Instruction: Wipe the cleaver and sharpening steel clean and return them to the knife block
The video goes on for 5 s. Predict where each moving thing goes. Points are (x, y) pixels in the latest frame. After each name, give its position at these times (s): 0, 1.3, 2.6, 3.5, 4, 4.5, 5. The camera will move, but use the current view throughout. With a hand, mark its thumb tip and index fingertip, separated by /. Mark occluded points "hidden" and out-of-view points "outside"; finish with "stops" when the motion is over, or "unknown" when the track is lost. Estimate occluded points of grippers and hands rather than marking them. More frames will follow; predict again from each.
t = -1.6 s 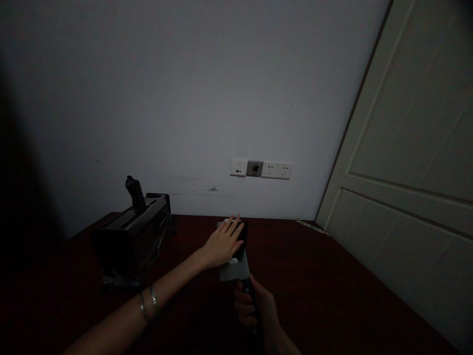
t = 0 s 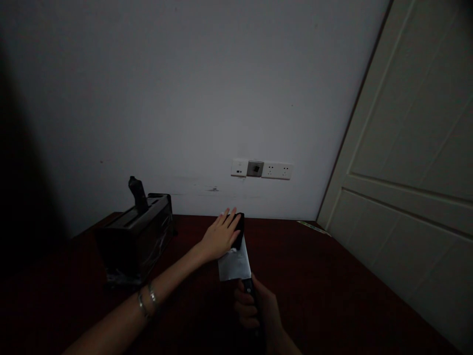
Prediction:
steel cleaver with black handle: (237, 267) (245, 263) (231, 274) (226, 266) (227, 259) (231, 254) (237, 250)
black and white wiping cloth: (234, 233) (234, 251) (234, 240) (228, 240) (234, 248) (232, 252) (228, 248)
left hand: (240, 233)/(242, 216) (238, 254)/(244, 234) (242, 240)/(242, 222) (238, 236)/(239, 221) (242, 246)/(245, 227) (238, 251)/(244, 231) (233, 248)/(239, 228)
right hand: (251, 275)/(244, 288) (255, 271)/(248, 284) (245, 282)/(237, 295) (236, 273)/(230, 287) (240, 269)/(234, 282) (241, 264)/(239, 282) (247, 259)/(242, 272)

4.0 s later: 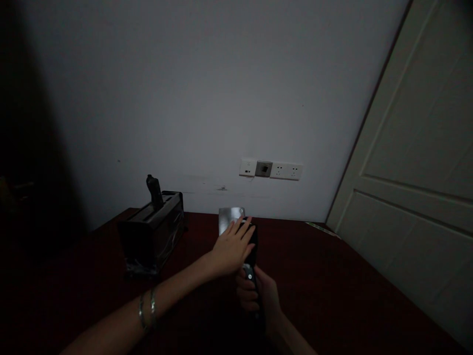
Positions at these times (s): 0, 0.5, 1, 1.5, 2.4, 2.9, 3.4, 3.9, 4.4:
steel cleaver with black handle: (239, 253) (242, 250) (248, 245) (248, 250) (239, 256) (248, 244) (248, 236) (251, 228) (249, 230)
black and white wiping cloth: (247, 243) (246, 246) (241, 243) (239, 238) (239, 217) (223, 239) (224, 259) stops
left hand: (253, 242)/(255, 225) (249, 247)/(254, 228) (244, 244)/(249, 225) (243, 240)/(247, 221) (242, 218)/(244, 206) (223, 219)/(225, 229) (225, 244)/(224, 253) (238, 246)/(242, 257) (240, 239)/(248, 264)
right hand: (252, 263)/(245, 276) (253, 259)/(250, 275) (258, 255)/(253, 266) (257, 259)/(251, 271) (254, 265)/(247, 277) (261, 254)/(255, 265) (258, 246)/(251, 255) (249, 242)/(244, 243) (240, 246)/(238, 247)

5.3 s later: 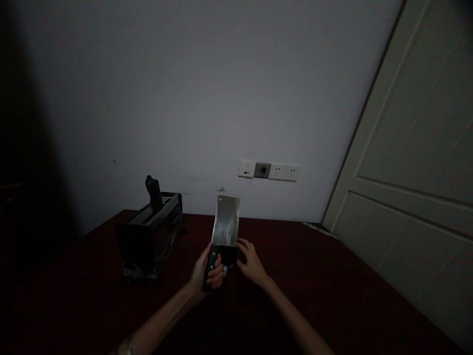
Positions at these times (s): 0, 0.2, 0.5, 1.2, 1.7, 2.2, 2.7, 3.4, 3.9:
steel cleaver with black handle: (225, 235) (227, 234) (230, 235) (232, 239) (236, 243) (237, 244) (239, 248) (238, 245) (237, 240)
black and white wiping cloth: (230, 257) (234, 255) (239, 252) (231, 203) (235, 199) (235, 199) (234, 202) (230, 235) (233, 240)
left hand: (212, 244)/(215, 266) (214, 244)/(217, 267) (215, 245)/(218, 269) (220, 249)/(221, 272) (222, 250)/(223, 275) stops

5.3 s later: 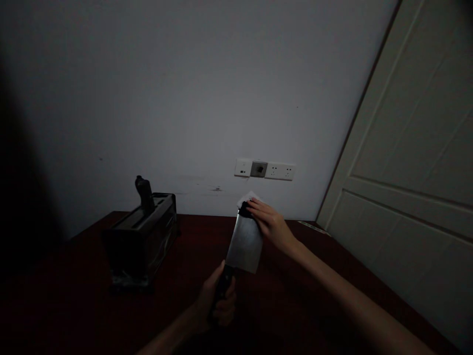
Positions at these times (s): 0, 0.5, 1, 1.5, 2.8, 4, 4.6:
steel cleaver with black handle: (242, 255) (242, 256) (243, 255) (242, 253) (236, 241) (239, 238) (233, 230)
black and white wiping cloth: (250, 207) (247, 207) (241, 208) (244, 209) (242, 242) (237, 231) (273, 229)
left hand: (224, 262)/(227, 294) (225, 261)/(227, 294) (226, 260)/(227, 293) (224, 258)/(227, 291) (222, 252)/(223, 282) (221, 250)/(228, 280) (224, 253)/(230, 265)
right hand: (254, 221)/(242, 213) (250, 220)/(238, 213) (248, 221)/(235, 215) (250, 222)/(238, 215) (243, 250)/(235, 247) (235, 236)/(233, 235) (276, 218)/(274, 214)

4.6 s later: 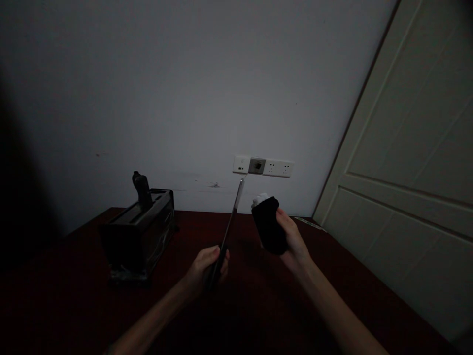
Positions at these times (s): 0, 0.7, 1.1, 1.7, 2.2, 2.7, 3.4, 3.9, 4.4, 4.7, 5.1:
steel cleaver with black handle: (230, 225) (235, 237) (231, 229) (227, 229) (225, 228) (218, 226) (228, 227) (230, 219) (229, 226) (238, 223) (246, 216)
black and white wiping cloth: (269, 224) (264, 227) (242, 239) (233, 246) (230, 246) (251, 236) (243, 268) (246, 275) stops
left hand: (220, 247)/(227, 259) (240, 271)/(232, 268) (240, 269)/(234, 270) (235, 264)/(232, 265) (234, 264)/(232, 266) (228, 254)/(225, 262) (236, 256)/(235, 259) (237, 233)/(243, 235) (235, 228)/(242, 232) (234, 219)/(247, 218) (244, 218)/(242, 215)
right hand: (272, 213)/(270, 209) (264, 218)/(264, 215) (243, 243)/(235, 230) (232, 250)/(226, 248) (230, 249)/(226, 250) (249, 236)/(247, 233) (240, 273)/(235, 266) (257, 271)/(251, 242) (240, 259)/(234, 242) (243, 230)/(238, 212) (252, 195)/(249, 187)

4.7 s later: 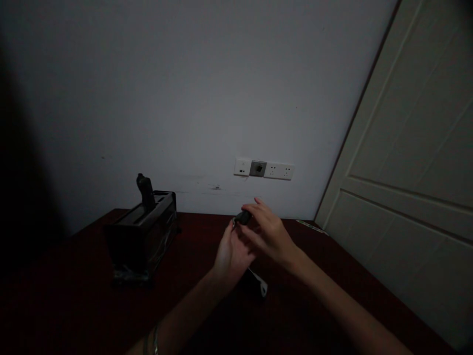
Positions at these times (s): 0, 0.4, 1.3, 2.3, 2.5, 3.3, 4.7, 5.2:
steel cleaver with black handle: (238, 225) (246, 218) (168, 194) (109, 163) (113, 165) (119, 172) (123, 176) (126, 184)
left hand: (235, 221)/(247, 220) (244, 219)/(242, 217) (176, 151)/(183, 152) (111, 121)/(117, 126) (115, 126)/(121, 130) (124, 137)/(129, 140) (131, 143)/(135, 146) (134, 154)/(137, 156)
right hand: (243, 231)/(239, 213) (252, 197)/(249, 190) (219, 197)/(211, 201) (184, 278)/(183, 269) stops

